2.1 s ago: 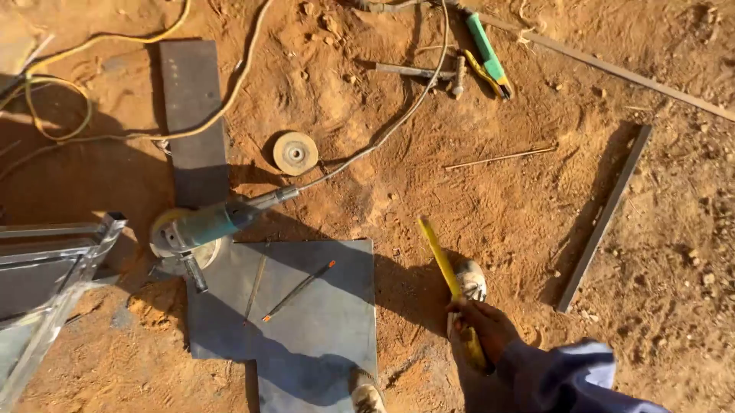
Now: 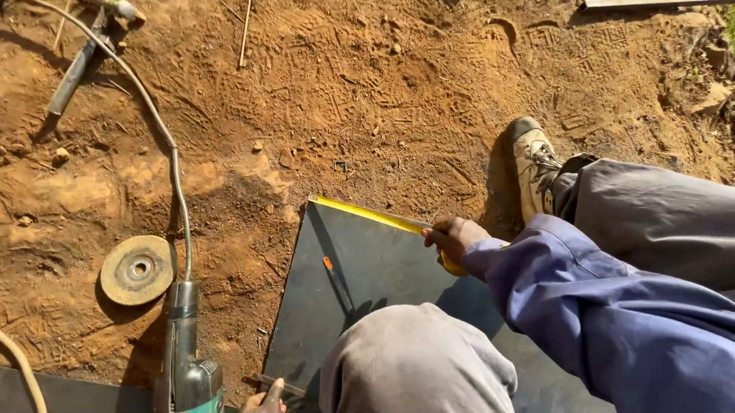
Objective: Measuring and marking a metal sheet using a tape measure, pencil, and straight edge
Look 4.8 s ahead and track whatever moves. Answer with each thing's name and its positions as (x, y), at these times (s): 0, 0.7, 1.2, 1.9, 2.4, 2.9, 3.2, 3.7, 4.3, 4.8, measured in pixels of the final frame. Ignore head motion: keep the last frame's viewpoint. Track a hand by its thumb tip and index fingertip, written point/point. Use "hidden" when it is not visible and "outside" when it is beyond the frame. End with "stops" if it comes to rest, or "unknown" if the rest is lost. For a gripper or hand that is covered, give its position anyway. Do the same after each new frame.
rusty hacksaw blade: (287, 389) (300, 340) (354, 210) (359, 209) (361, 208) (316, 271) (280, 321) (360, 201) (363, 209) (363, 209)
left hand: (282, 377)/(286, 399) (284, 327)/(280, 321) (348, 222)/(350, 222) (355, 215)/(353, 222) (356, 213)/(352, 221) (355, 211)/(354, 219) (356, 210)/(356, 218) (349, 211)/(351, 218) (356, 214)/(355, 215) (356, 214)/(355, 218)

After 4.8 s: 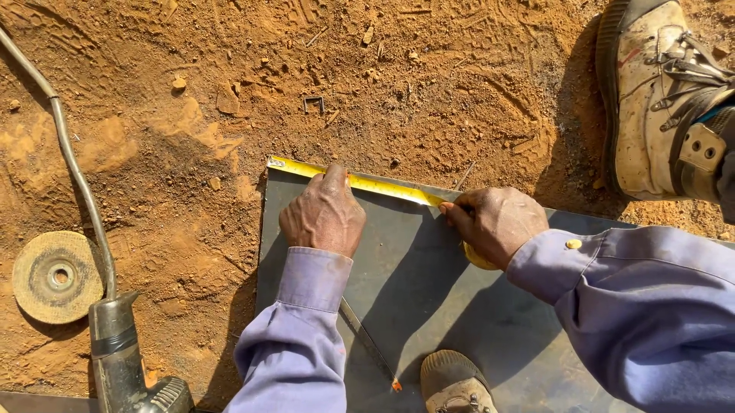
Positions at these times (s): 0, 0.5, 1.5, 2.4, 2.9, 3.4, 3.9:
yellow tape measure: (402, 193) (399, 191) (399, 192) (401, 191) (393, 236) (390, 335) (430, 306)
dark hacksaw blade with bright orange ends: (355, 325) (355, 325) (355, 325) (355, 325) (355, 325) (355, 344) outside
left hand: (341, 184)/(341, 187) (341, 184)/(341, 186) (339, 182)/(340, 189) (345, 183)/(342, 192) (343, 186)/(349, 188) (328, 242)/(322, 246) (349, 189)/(350, 197)
right hand: (450, 207)/(458, 223) (449, 206)/(456, 222) (450, 205)/(457, 222) (449, 204)/(459, 223) (424, 251)/(435, 268) (419, 319)/(436, 317) (466, 301)/(479, 309)

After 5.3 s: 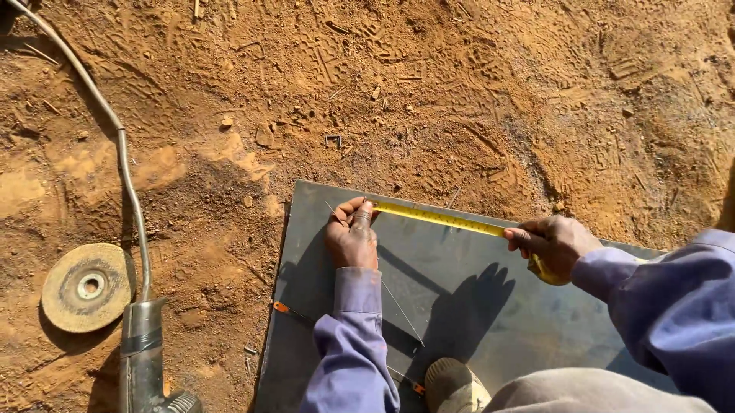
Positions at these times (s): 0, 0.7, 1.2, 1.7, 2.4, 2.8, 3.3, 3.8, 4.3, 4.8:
yellow tape measure: (465, 224) (453, 215) (450, 215) (452, 216) (457, 217) (461, 218) (463, 218) (465, 219) (461, 333) (508, 339)
rusty hacksaw blade: (384, 285) (383, 271) (383, 271) (412, 211) (441, 212) (456, 215) stops
left hand: (370, 201)/(362, 198) (371, 198)/(366, 197) (372, 198)/(366, 199) (405, 209)/(414, 232) (439, 217)/(437, 224) (453, 218)/(449, 227) (451, 219)/(449, 227) (460, 211)/(458, 222) (442, 239)/(441, 244) (451, 223)/(449, 232)
right hand: (502, 235)/(511, 256) (488, 218)/(496, 238) (483, 213)/(494, 236) (485, 215)/(495, 236) (483, 216)/(494, 234) (481, 217)/(494, 236) (481, 215)/(495, 235) (481, 217)/(493, 233) (493, 304)/(500, 322) (535, 334)/(555, 341)

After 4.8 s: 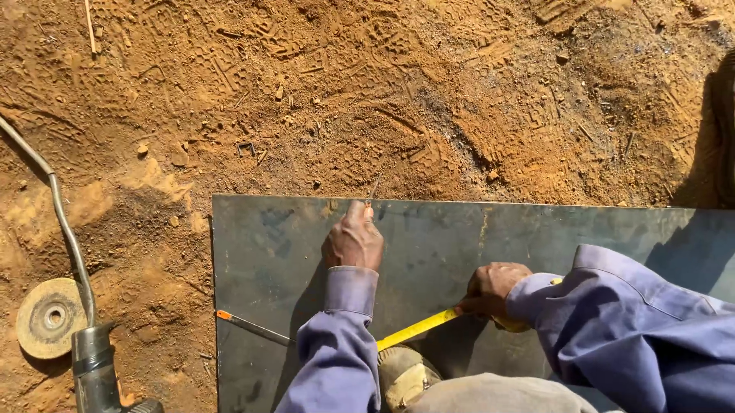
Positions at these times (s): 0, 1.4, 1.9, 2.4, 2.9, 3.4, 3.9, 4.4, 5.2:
yellow tape measure: (434, 321) (461, 225) (452, 216) (436, 214) (444, 212) (447, 213) (456, 211) (458, 212) (387, 257)
rusty hacksaw blade: (367, 205) (357, 217) (357, 214) (358, 213) (357, 213) (363, 213) (447, 209) (448, 209) (452, 332)
left hand: (367, 213)/(368, 222) (382, 215)/(376, 211) (378, 209)/(375, 208) (380, 208)/(378, 208) (380, 208)/(377, 209) (383, 209)/(377, 212) (444, 215)/(444, 222) (446, 215)/(443, 226) (449, 215)/(448, 222)
right hand: (459, 314)/(482, 318) (488, 232)/(502, 250) (480, 215)/(493, 234) (457, 212)/(476, 233) (470, 211)/(494, 233) (471, 209)/(494, 230) (471, 209)/(493, 230) (471, 208)/(493, 230) (469, 235)/(485, 247)

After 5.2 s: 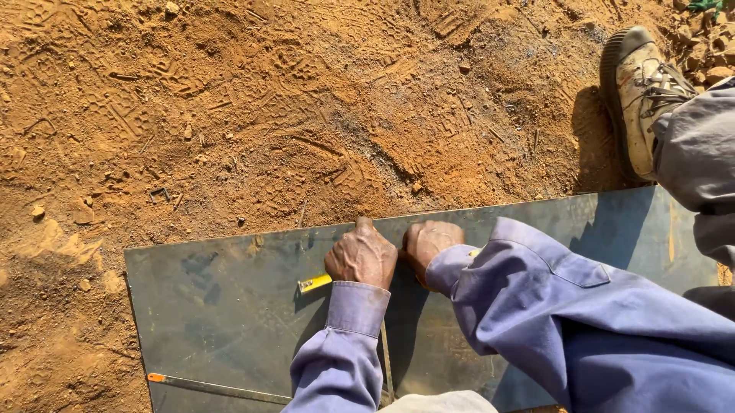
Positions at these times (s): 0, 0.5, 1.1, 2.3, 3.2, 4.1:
yellow tape measure: (319, 281) (408, 332) (409, 329) (294, 310) (197, 379) (209, 381)
rusty hacksaw blade: (385, 350) (344, 303) hidden outside outside outside
dark hacksaw blade with bright orange ends: (253, 395) (253, 395) (253, 395) outside hidden hidden
left hand: (368, 231)/(370, 238) (346, 300)/(345, 303) (365, 234)/(365, 243) outside outside outside
right hand: (397, 246)/(415, 255) (436, 297)/(446, 298) (436, 302)/(444, 305) (312, 309)/(341, 329) (209, 378)/(241, 394) (244, 378)/(269, 399)

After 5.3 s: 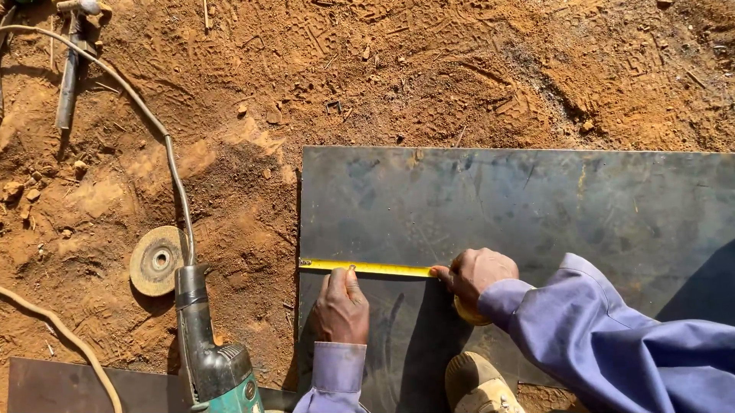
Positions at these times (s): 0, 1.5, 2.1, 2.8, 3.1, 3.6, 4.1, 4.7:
yellow tape measure: (396, 271) (410, 369) (473, 364) (474, 282) (429, 270) (425, 268) (461, 271) (461, 270)
rusty hacksaw blade: (351, 271) hidden (359, 259) (341, 291) (376, 340) (381, 341) (385, 346) (397, 364)
left hand: (351, 270)/(352, 279) (360, 275)/(360, 277) (360, 262)/(361, 266) (351, 291)/(350, 312) (366, 266)/(364, 264) (367, 265)/(364, 263) (372, 263)/(368, 261) (352, 269)/(358, 269)
right hand: (431, 268)/(460, 286) (439, 336)/(459, 335) (513, 348)/(550, 357) (492, 289)/(509, 311) (451, 270)/(471, 290) (447, 267)/(468, 288) (503, 268)/(524, 291) (506, 268)/(533, 291)

